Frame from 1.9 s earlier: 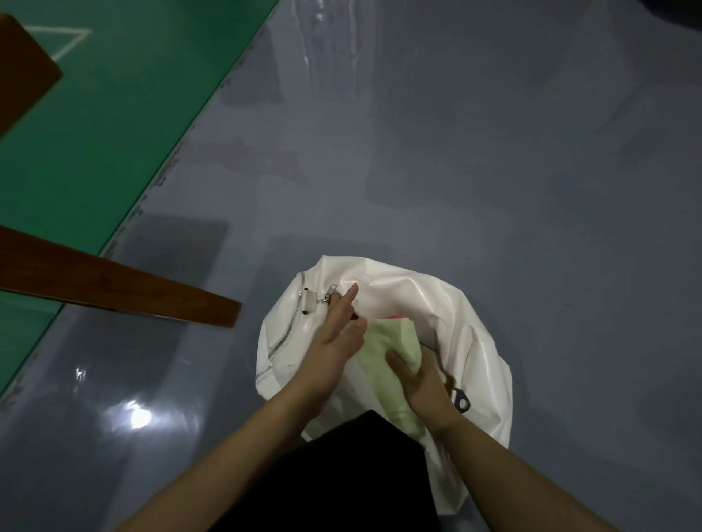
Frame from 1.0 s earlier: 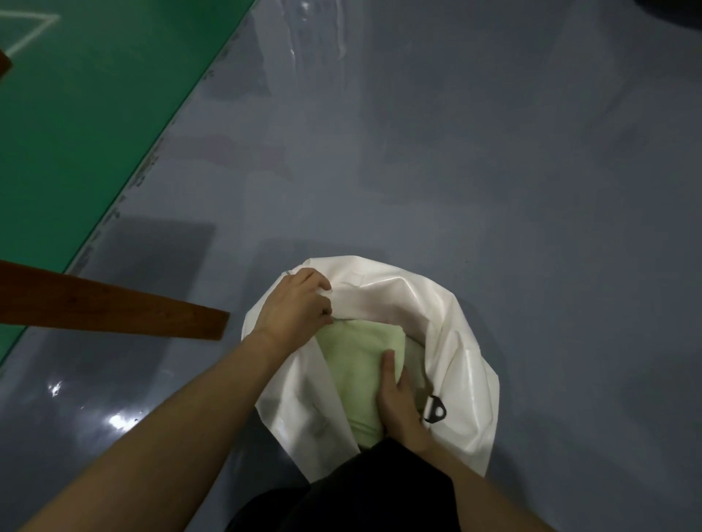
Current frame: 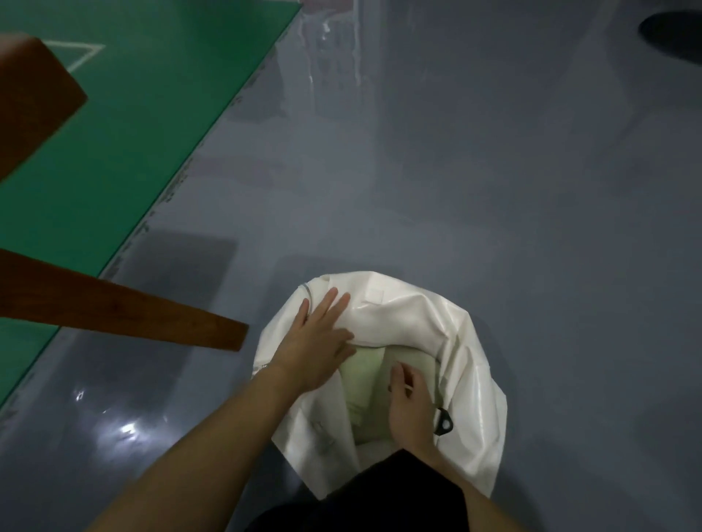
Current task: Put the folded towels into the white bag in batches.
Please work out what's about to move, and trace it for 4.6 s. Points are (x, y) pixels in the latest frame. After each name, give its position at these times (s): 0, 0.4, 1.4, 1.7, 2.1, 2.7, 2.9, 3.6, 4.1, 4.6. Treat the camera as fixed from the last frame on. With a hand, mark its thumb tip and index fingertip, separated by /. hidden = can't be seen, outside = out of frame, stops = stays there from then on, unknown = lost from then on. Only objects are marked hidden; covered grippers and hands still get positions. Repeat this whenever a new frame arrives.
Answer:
white bag: (380, 378) (201, 379) stops
pink topped towel stack: hidden outside outside outside outside outside outside hidden (300, 160) (350, 370)
left hand: (354, 344)/(354, 335) (272, 278)/(267, 242) unknown
right hand: (399, 365)/(393, 365) (334, 256)/(338, 234) unknown

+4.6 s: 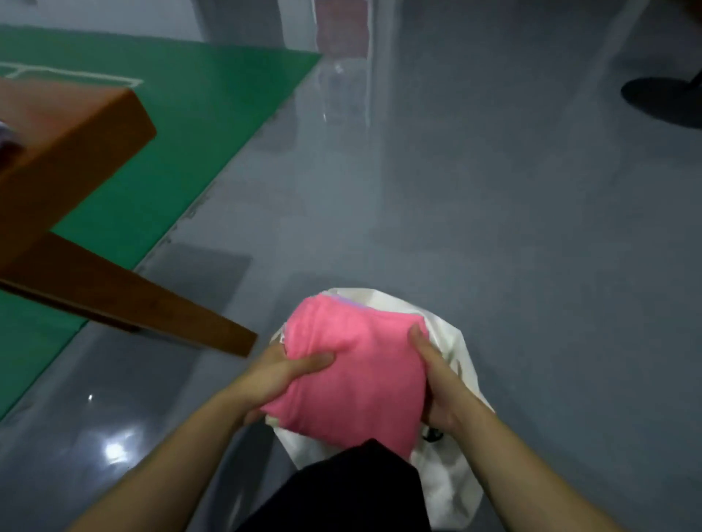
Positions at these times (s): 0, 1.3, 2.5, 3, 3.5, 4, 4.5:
white bag: (384, 406) (380, 389) (379, 378) (371, 372) (358, 370) (363, 379) (355, 380)
pink topped towel stack: (353, 371) (369, 410) (367, 414) (359, 365) (351, 370) stops
left hand: (336, 359)/(325, 338) (341, 339)/(346, 321) (318, 327)/(315, 337) (299, 314)/(304, 325) (283, 317)/(283, 327) (283, 349)/(270, 362) (264, 339)/(272, 364)
right hand: (410, 321)/(376, 341) (407, 371)/(396, 393) (415, 399)/(386, 400) (407, 318)/(392, 329) unknown

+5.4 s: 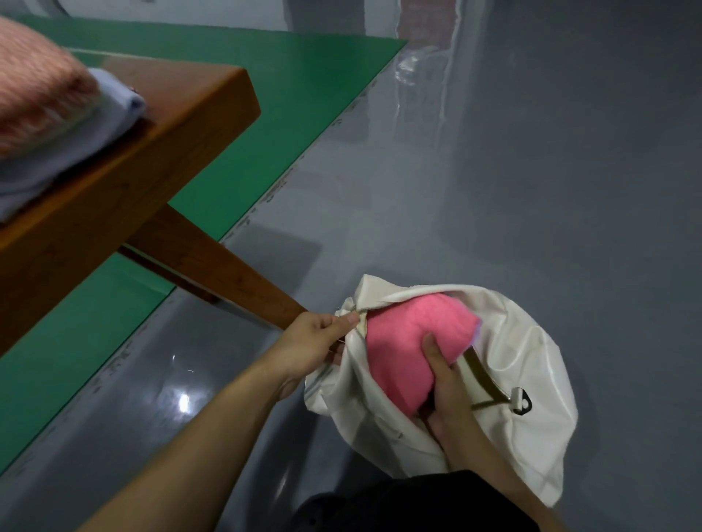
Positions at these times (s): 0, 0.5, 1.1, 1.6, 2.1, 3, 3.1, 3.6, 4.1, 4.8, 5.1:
white bag: (441, 386) (411, 384) (392, 384) (384, 400) outside stops
pink topped towel stack: (415, 347) (371, 362) (357, 361) (356, 364) (353, 387) stops
peach patterned topped towel stack: (49, 110) (49, 110) (49, 110) (49, 110) (49, 110) (86, 113) (96, 111) (94, 115) (120, 114) (260, 157) (391, 281)
left hand: (359, 315)/(361, 345) (321, 318)/(325, 346) (320, 318)/(314, 349) (323, 329)/(305, 363) (291, 283)/(260, 252) outside outside outside outside (73, 68)/(102, 162) (354, 278)/(350, 291)
right hand: (424, 334)/(423, 343) (382, 353)/(371, 363) (352, 347)/(357, 358) (353, 367)/(370, 337) (346, 302)/(362, 242) outside/(40, 34) outside/(44, 39) outside/(61, 95) outside/(44, 90) (207, 103)/(229, 151) (431, 296)/(396, 284)

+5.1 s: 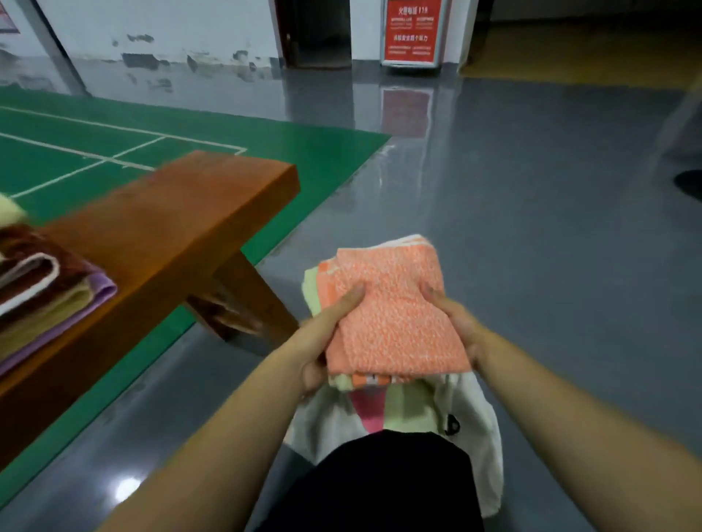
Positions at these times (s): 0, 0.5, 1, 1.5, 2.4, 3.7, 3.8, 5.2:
white bag: (400, 417) (400, 417) (400, 417) (391, 394) (395, 388) (402, 372) (401, 374) (406, 387)
peach patterned topped towel stack: (386, 313) (427, 407) (423, 408) (420, 412) (431, 422) (437, 378) (438, 379) (427, 380)
left hand: (372, 290)/(362, 308) (422, 381)/(409, 384) (411, 387)/(400, 389) (412, 396)/(402, 387) (426, 409)/(418, 399) (419, 347)/(403, 361) (411, 353)/(399, 355) (457, 457)/(451, 462)
right hand: (419, 299)/(394, 306) (459, 378)/(446, 395) (497, 373)/(454, 384) (501, 353)/(452, 368) (478, 312)/(438, 324) (497, 308)/(459, 318) (494, 313)/(459, 324) (438, 399)/(428, 386)

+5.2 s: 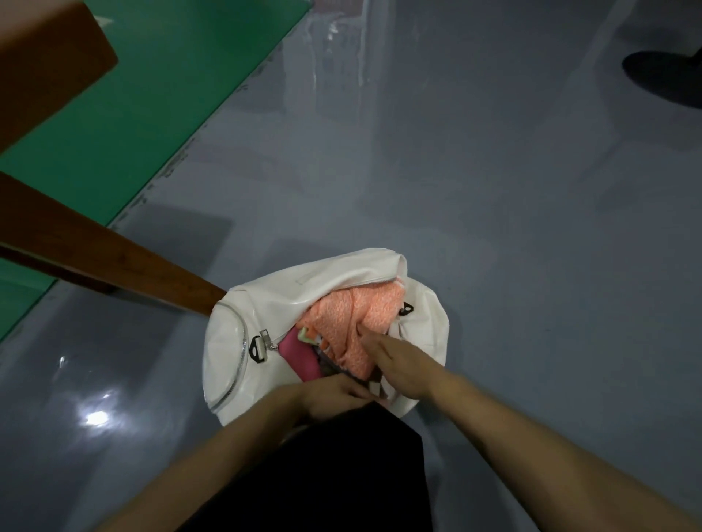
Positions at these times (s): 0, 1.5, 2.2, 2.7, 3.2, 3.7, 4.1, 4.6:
peach patterned topped towel stack: (351, 320) (380, 319) (384, 323) (377, 326) (370, 300) stops
left hand: (383, 402)/(376, 410) (377, 347)/(373, 311) (359, 340)/(362, 321) (341, 333)/(338, 314) (249, 293)/(268, 289) unknown
right hand: (362, 342)/(354, 325) (379, 310)/(388, 295) (355, 318)/(354, 298) (360, 315)/(361, 291) (296, 263)/(297, 237) unknown

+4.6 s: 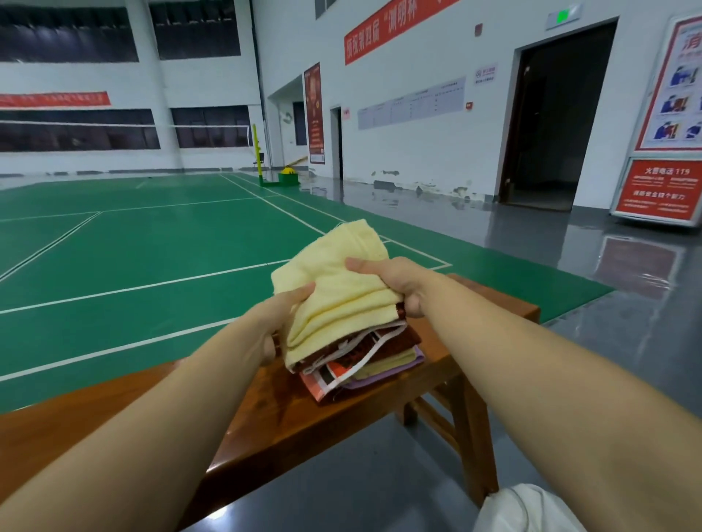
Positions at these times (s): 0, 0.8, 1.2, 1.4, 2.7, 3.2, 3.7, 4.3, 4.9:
white bag: (529, 512) (529, 512) (529, 512) (529, 512) outside outside outside stops
yellow topped towel stack: (338, 298) (612, 358) outside outside outside outside outside stops
rust red topped towel stack: (375, 365) (375, 365) (375, 365) (375, 365) (375, 365) (375, 365) (375, 365) (375, 365) (364, 348)
left hand: (323, 282)/(315, 313) (539, 302)/(588, 342) outside outside outside outside outside/(637, 523) (456, 322)/(444, 291) (357, 328)/(320, 332)
right hand: (342, 268)/(348, 284) (668, 336)/(640, 344) outside outside outside outside outside (461, 349)/(461, 343) (370, 307)/(386, 340)

